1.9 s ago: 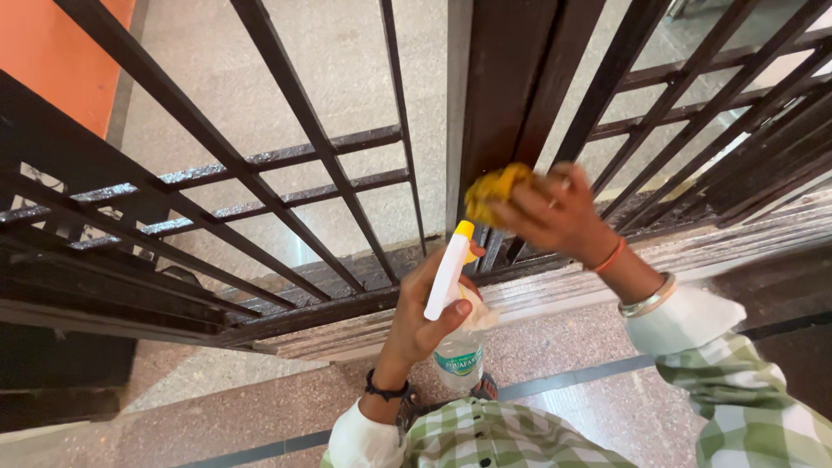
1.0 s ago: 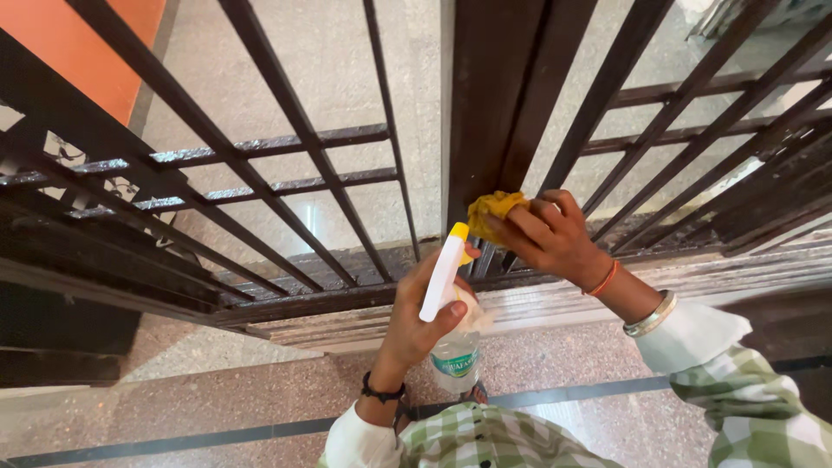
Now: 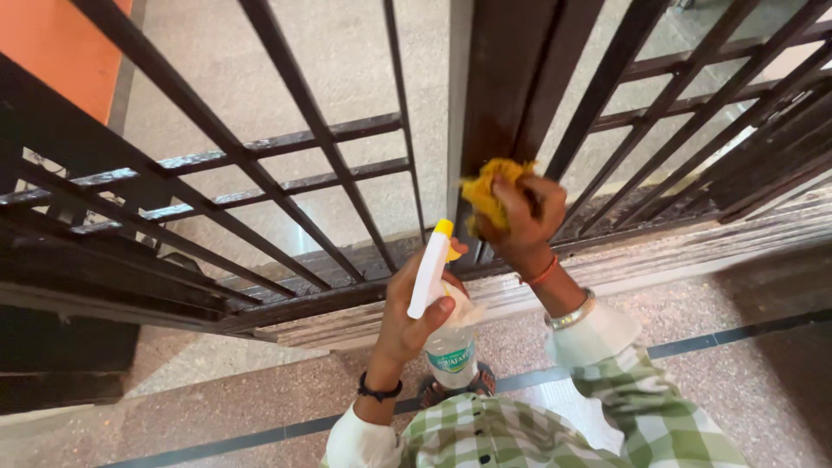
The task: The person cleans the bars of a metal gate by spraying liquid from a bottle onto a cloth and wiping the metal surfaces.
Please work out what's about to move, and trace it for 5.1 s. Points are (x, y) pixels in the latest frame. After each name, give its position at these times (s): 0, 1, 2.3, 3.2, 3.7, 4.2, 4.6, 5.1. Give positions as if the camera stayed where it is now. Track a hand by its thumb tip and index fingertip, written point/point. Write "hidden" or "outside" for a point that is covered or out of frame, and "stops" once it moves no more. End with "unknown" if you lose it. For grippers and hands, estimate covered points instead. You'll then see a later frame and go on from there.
clear spray bottle with white and yellow nozzle: (449, 309) (468, 322) (473, 314) (460, 319) (452, 321) stops
yellow cloth: (495, 190) (489, 180) (517, 185) (476, 223) (489, 214) (494, 230) (492, 230) (507, 215)
left hand: (449, 301)/(453, 245) (472, 314)/(472, 254) (480, 304)/(479, 248) (464, 311)/(462, 255) (457, 310)/(455, 258) (458, 315)/(458, 263) stops
right hand: (478, 203)/(499, 182) (476, 192)/(487, 171) (514, 194)/(527, 174) (458, 245)/(459, 220) (481, 230)/(486, 212) (489, 242)/(489, 227) (496, 240)/(486, 225) (510, 227)/(512, 207)

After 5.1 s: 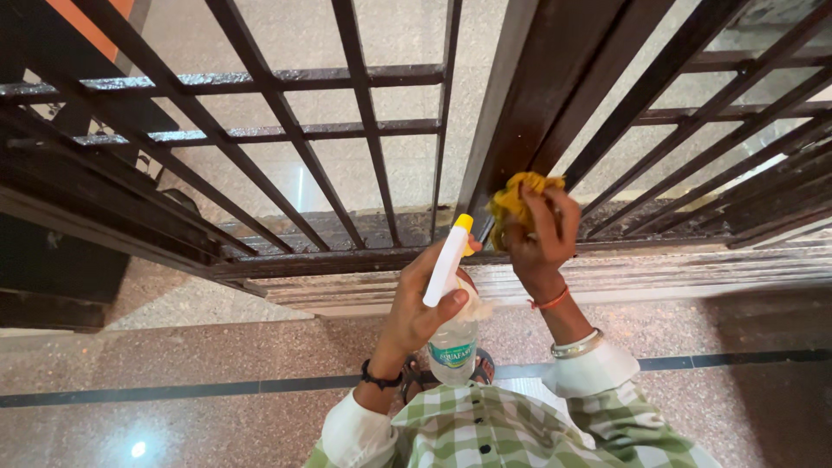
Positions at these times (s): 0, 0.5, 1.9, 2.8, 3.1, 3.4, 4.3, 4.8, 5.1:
yellow cloth: (521, 200) (514, 206) (486, 212) (503, 208) (507, 215) (503, 222) (503, 227) (493, 229) (482, 229)
right hand: (521, 213)/(528, 193) (515, 217)/(521, 195) (477, 229)/(480, 207) (497, 221)/(505, 203) (505, 232)/(509, 211) (497, 238)/(503, 220) (493, 237)/(505, 220) (473, 246)/(490, 226) (472, 248)/(466, 233)

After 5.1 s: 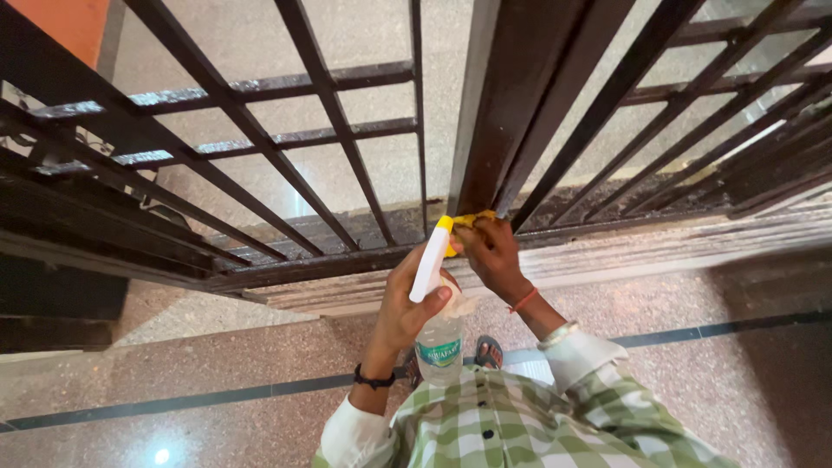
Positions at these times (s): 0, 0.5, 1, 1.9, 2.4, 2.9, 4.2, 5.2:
yellow cloth: (473, 221) (479, 221) (475, 225) (482, 224) (470, 240) (467, 248) (467, 246) (474, 238)
left hand: (449, 290)/(452, 244) (440, 294)/(441, 245) (445, 282)/(447, 246) (453, 280)/(448, 249) (449, 283)/(447, 259) (449, 288)/(446, 262) (452, 285)/(448, 259) (441, 287)/(438, 262)
right hand: (464, 240)/(457, 227) (481, 235)/(476, 219) (474, 241)/(466, 223) (480, 241)/(479, 224) (471, 253)/(462, 241) (471, 257)/(462, 247) (468, 262)/(462, 249) (474, 250)/(476, 238)

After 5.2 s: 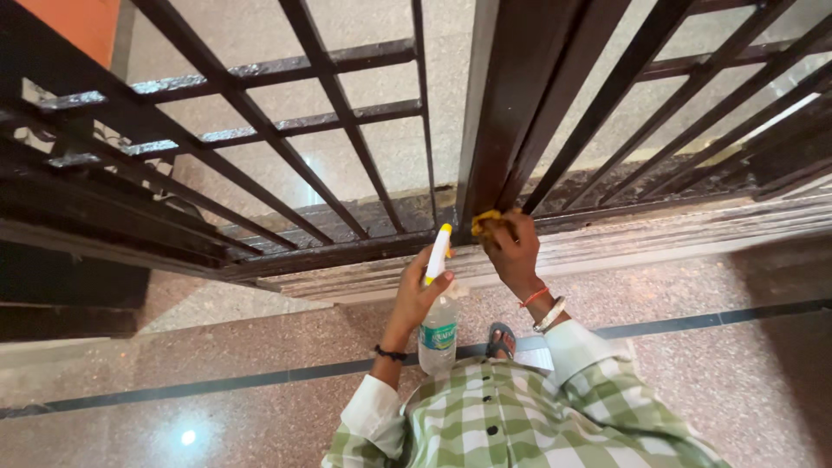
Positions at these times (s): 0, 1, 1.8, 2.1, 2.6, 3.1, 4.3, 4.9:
clear spray bottle with white and yellow nozzle: (439, 302) (452, 302) (458, 302) stops
yellow cloth: (486, 224) (498, 218) (502, 204) (504, 210) (509, 188) (495, 198) (502, 195) (504, 181)
left hand: (452, 273)/(449, 249) (470, 275)/(469, 251) stops
right hand: (485, 236)/(488, 224) (492, 230)/(499, 212) (499, 216)/(510, 199) (506, 225)/(509, 203) (504, 205)/(514, 182) (500, 207)/(504, 192) (501, 204)/(504, 189) (505, 189)/(510, 177)

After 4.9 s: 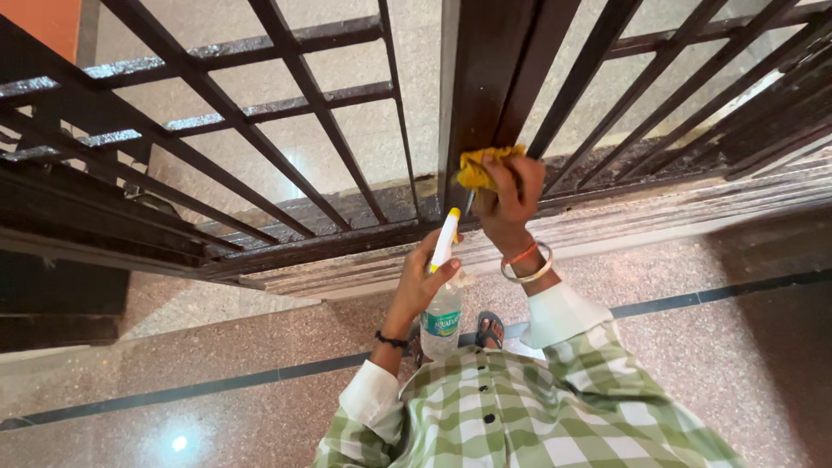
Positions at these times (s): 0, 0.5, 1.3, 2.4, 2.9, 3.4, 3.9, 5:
clear spray bottle with white and yellow nozzle: (442, 287) (444, 287) (448, 279) (452, 269) stops
yellow cloth: (484, 168) (483, 174) (482, 170) (488, 154) (492, 141) (484, 157) (488, 149) (488, 140)
left hand: (457, 262)/(457, 236) (458, 261)/(458, 234) (461, 258)/(461, 222) (462, 250)/(462, 210) (462, 254)/(462, 217) (460, 249)/(460, 207) stops
right hand: (485, 175)/(489, 162) (486, 178)/(484, 164) (493, 177)/(488, 157) (495, 164)/(492, 144) (496, 146)/(499, 130) (484, 165)/(486, 144) (494, 151)/(493, 131) (495, 150)/(491, 125)

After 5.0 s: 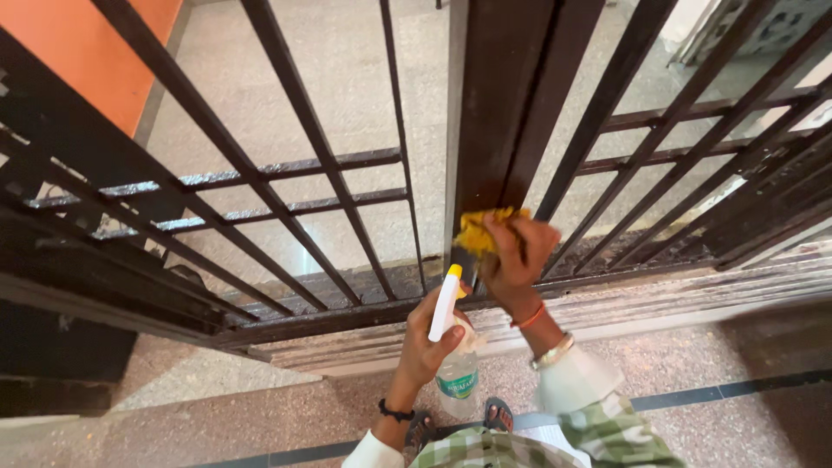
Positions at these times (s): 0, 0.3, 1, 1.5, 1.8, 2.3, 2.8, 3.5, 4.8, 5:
yellow cloth: (485, 230) (486, 229) (489, 223) (495, 192) (495, 197) (488, 178) (477, 200) (500, 189) (526, 191) (501, 227)
right hand: (491, 238)/(487, 218) (494, 228)/(496, 215) (485, 224)/(498, 206) (489, 203)/(511, 179) (496, 206)/(511, 181) (484, 190)/(506, 166) (476, 205)/(488, 178) (494, 187)/(519, 165) (537, 199)/(536, 178) (499, 238)/(506, 221)

